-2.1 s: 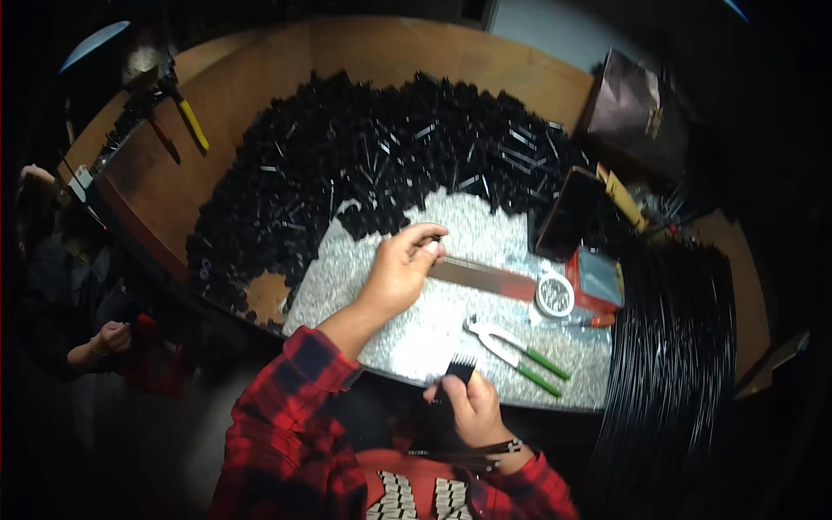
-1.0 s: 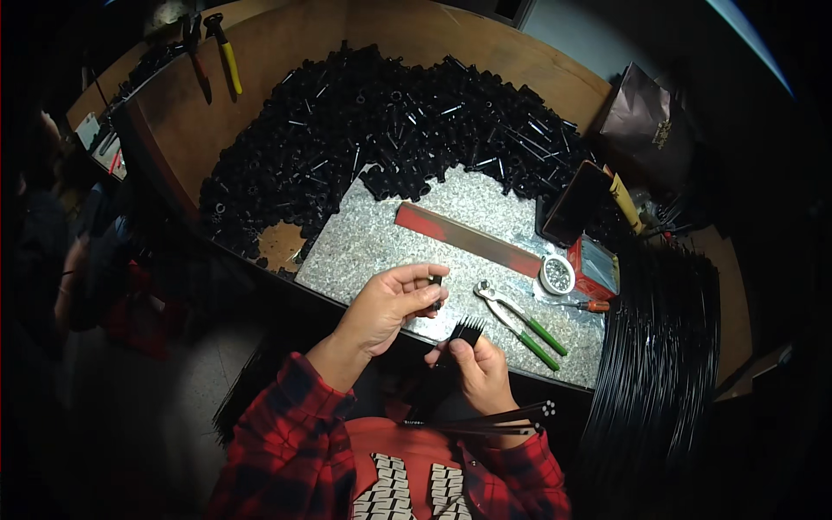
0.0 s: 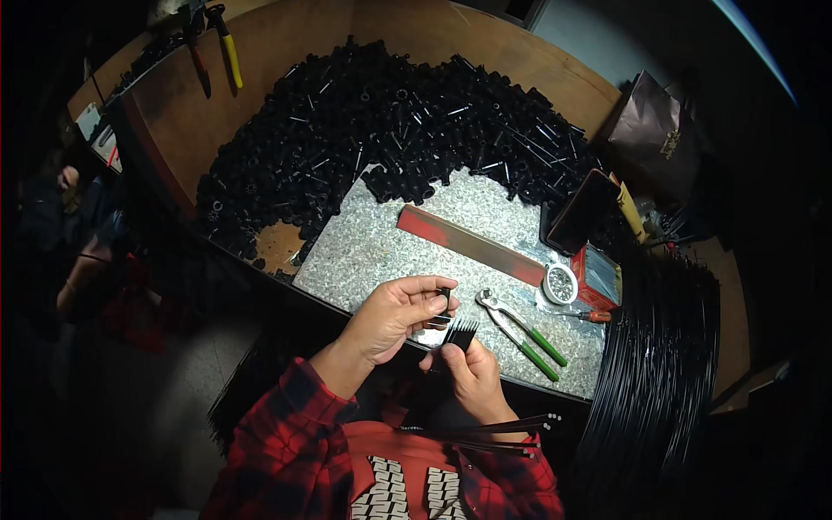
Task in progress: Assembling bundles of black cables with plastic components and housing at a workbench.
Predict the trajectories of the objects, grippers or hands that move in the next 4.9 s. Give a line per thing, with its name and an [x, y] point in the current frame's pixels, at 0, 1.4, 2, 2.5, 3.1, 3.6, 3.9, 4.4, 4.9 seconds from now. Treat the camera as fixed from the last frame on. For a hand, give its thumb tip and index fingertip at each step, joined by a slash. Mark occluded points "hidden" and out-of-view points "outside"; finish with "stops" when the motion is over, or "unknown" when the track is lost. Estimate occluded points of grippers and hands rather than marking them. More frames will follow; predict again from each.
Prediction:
bundle of thin black rods: [456, 342] [454, 335] [442, 342] [437, 350] [434, 363] [443, 365] stops
small black plastic hub with stem: [445, 300] [448, 306] [436, 310] [434, 322] [437, 338] [432, 332] [439, 336] stops
left hand: [440, 301]/[453, 283] [437, 328]/[450, 311] [429, 326]/[438, 309] [433, 340]/[432, 322] [429, 357]/[436, 335] [418, 343]/[437, 341] [425, 348]/[446, 342] [426, 345]/[447, 335] [423, 340]/[450, 333]
right hand: [446, 345]/[433, 344] [441, 340]/[431, 341] [431, 346]/[428, 341] [424, 359]/[426, 361] [424, 375]/[417, 365] [429, 371]/[425, 371] stops

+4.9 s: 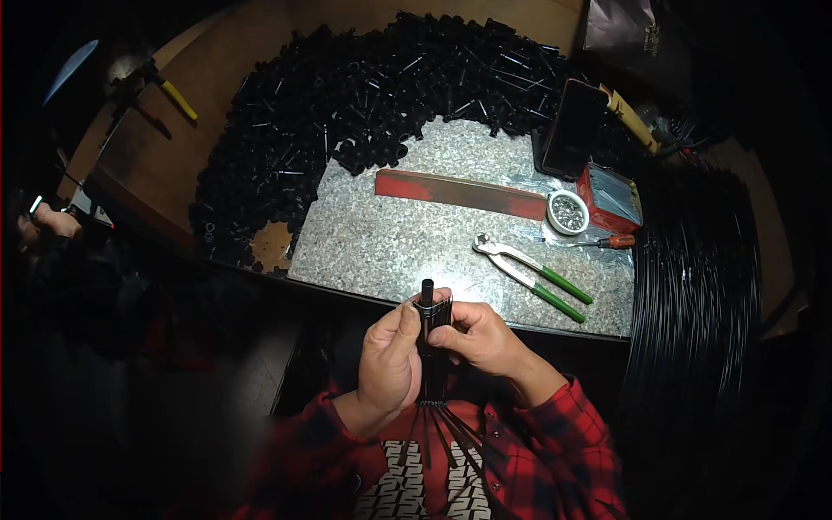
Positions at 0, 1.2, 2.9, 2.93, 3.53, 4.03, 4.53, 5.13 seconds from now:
bundle of thin black rods: [438, 325] [424, 302] [434, 308] [432, 306] [421, 322] [409, 320] [392, 324] [397, 330]
small black plastic hub with stem: [428, 295] [424, 274] [435, 283] [432, 282] [424, 292] [402, 289] [383, 292] [390, 297]
black plastic sleeve: hidden hidden [428, 246] [429, 245] [425, 257] [401, 252] [377, 257] [381, 262]
left hand: [406, 305]/[438, 291] [405, 284]/[441, 270] [418, 294]/[455, 297] [416, 293]/[453, 296] [408, 295]/[445, 295] [388, 294]/[419, 277] [376, 298]/[398, 280] [388, 299]/[411, 277]
right hand: [426, 333]/[430, 338] [501, 135]/[503, 133] [423, 265]/[422, 232] [425, 264]/[425, 227] [426, 308]/[425, 287] [419, 312]/[430, 295] [401, 311]/[400, 321] [407, 311]/[406, 326]

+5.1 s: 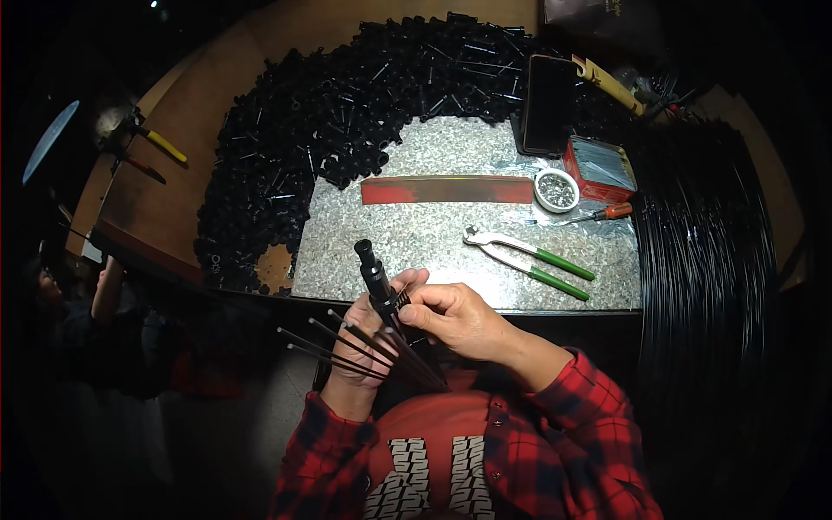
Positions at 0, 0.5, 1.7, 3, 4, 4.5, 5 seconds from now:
bundle of thin black rods: [397, 331] [390, 331] [307, 295] [316, 309] [325, 317] [322, 321] [313, 329]
small black plastic hub with stem: [385, 300] [384, 303] hidden [318, 298] hidden hidden hidden
black plastic sleeve: [372, 268] [365, 275] hidden [300, 285] [303, 298] [313, 293] [299, 312]
green-handled pincers: [524, 260] [524, 260] [524, 260] [524, 260] [524, 260] [519, 257] [495, 241]
left hand: [382, 302]/[404, 278] [371, 309]/[401, 281] [325, 279]/[313, 273] [343, 302]/[319, 282] [353, 313]/[342, 304] [351, 316]/[351, 314] [354, 321]/[345, 319]
right hand: [402, 312]/[406, 326] [396, 319]/[406, 331] [342, 315]/[366, 310] [343, 315]/[359, 314] [364, 322]/[367, 303] [545, 275]/[562, 261] [524, 279]/[537, 272]

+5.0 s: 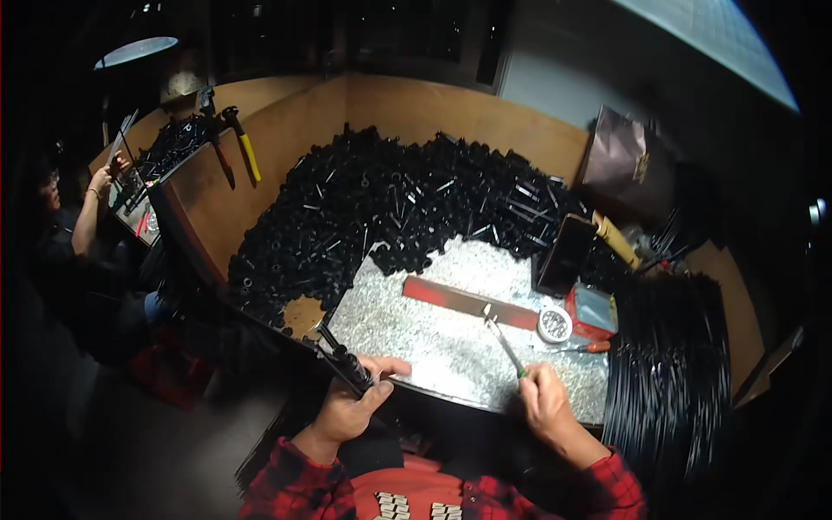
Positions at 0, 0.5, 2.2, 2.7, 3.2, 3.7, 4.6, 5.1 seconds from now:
bundle of thin black rods: [352, 377] [356, 391] [392, 382] [367, 384] [371, 390] [367, 386] [370, 386] [388, 401]
black plastic sleeve: [345, 359] [354, 379] hidden [372, 369] [373, 377] [368, 371] [372, 373] [397, 393]
green-handled pincers: [508, 350] [470, 382] [456, 420] [444, 420] [452, 415] [457, 415] [444, 420] [461, 392]
left hand: [391, 380]/[384, 377] [399, 423]/[375, 374] [424, 409]/[410, 383] [407, 425]/[405, 388] [413, 431]/[405, 377] [399, 431]/[397, 372] [410, 419]/[385, 382] [430, 414]/[412, 403]
right hand: [519, 383]/[530, 380] [507, 381]/[514, 369] [478, 451]/[485, 411] [465, 450]/[468, 413] [474, 435]/[476, 414] [485, 433]/[503, 415] [464, 445]/[479, 429] [458, 417]/[476, 389]

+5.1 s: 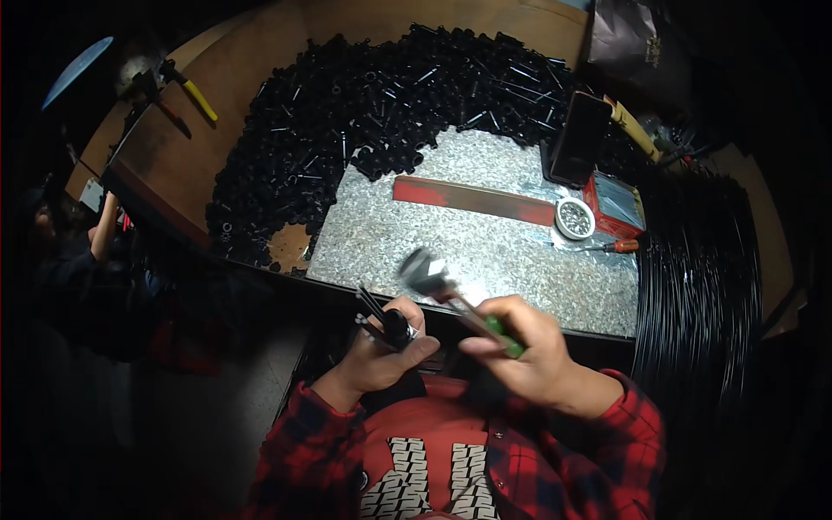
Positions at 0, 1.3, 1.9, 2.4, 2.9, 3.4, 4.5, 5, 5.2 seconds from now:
bundle of thin black rods: [385, 334] [397, 332] [343, 319] [338, 312] [337, 317] [346, 314] [356, 334] [360, 334] [363, 320]
black plastic sleeve: [394, 322] [408, 333] [340, 304] [341, 303] [337, 304] [346, 302] [368, 323] [374, 328] [377, 311]
green-handled pincers: [468, 313] [426, 313] [465, 305] [447, 323] [454, 320] [461, 319] [473, 351] [467, 391] [470, 379]
left hand: [436, 344]/[413, 332] [438, 339]/[427, 336] [390, 361]/[373, 313] [390, 343]/[376, 317] [399, 347]/[372, 320] [404, 345]/[382, 318] [415, 383]/[420, 323] [386, 392]/[419, 338] [403, 377]/[425, 327]
right hand: [467, 345]/[484, 310] [437, 352]/[452, 323] [512, 298]/[521, 290] [482, 332]/[505, 326] [490, 318]/[507, 312] [505, 306]/[519, 321] [517, 374]/[526, 324] [513, 387]/[488, 434] [500, 423]/[496, 405]

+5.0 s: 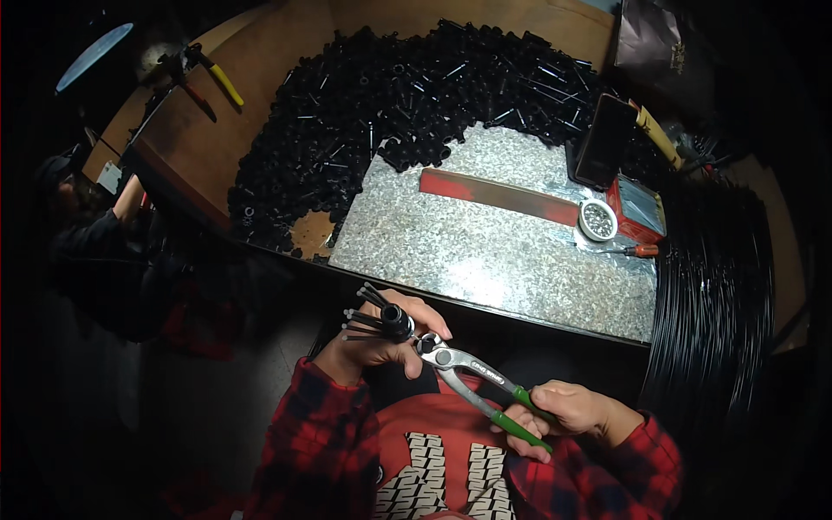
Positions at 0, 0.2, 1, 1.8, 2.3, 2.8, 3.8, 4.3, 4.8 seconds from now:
bundle of thin black rods: [381, 324] [385, 310] [409, 316] [397, 311] [395, 303] [366, 329] [409, 321] [424, 332] [431, 332]
black plastic sleeve: [395, 318] [400, 302] [424, 306] [408, 294] [403, 283] [382, 330] [419, 320] [436, 321] [441, 318]
green-handled pincers: [484, 387] [487, 375] [503, 336] [486, 339] [499, 312] [584, 200] [557, 253] [513, 318] [510, 326]
left hand: [405, 384]/[439, 331] [423, 369]/[446, 320] [454, 365]/[460, 309] [435, 360]/[442, 328] [455, 335]/[435, 292] [435, 384]/[419, 301] [471, 357]/[445, 288] [476, 373]/[453, 300] [481, 373]/[457, 298]
right hand: [530, 385]/[501, 432] [515, 421]/[510, 403] [543, 357]/[527, 314] [526, 368]/[499, 337] [524, 320]/[531, 313] [603, 228]/[607, 224] [509, 286]/[506, 290] [463, 339]/[458, 333] [458, 339]/[453, 321]

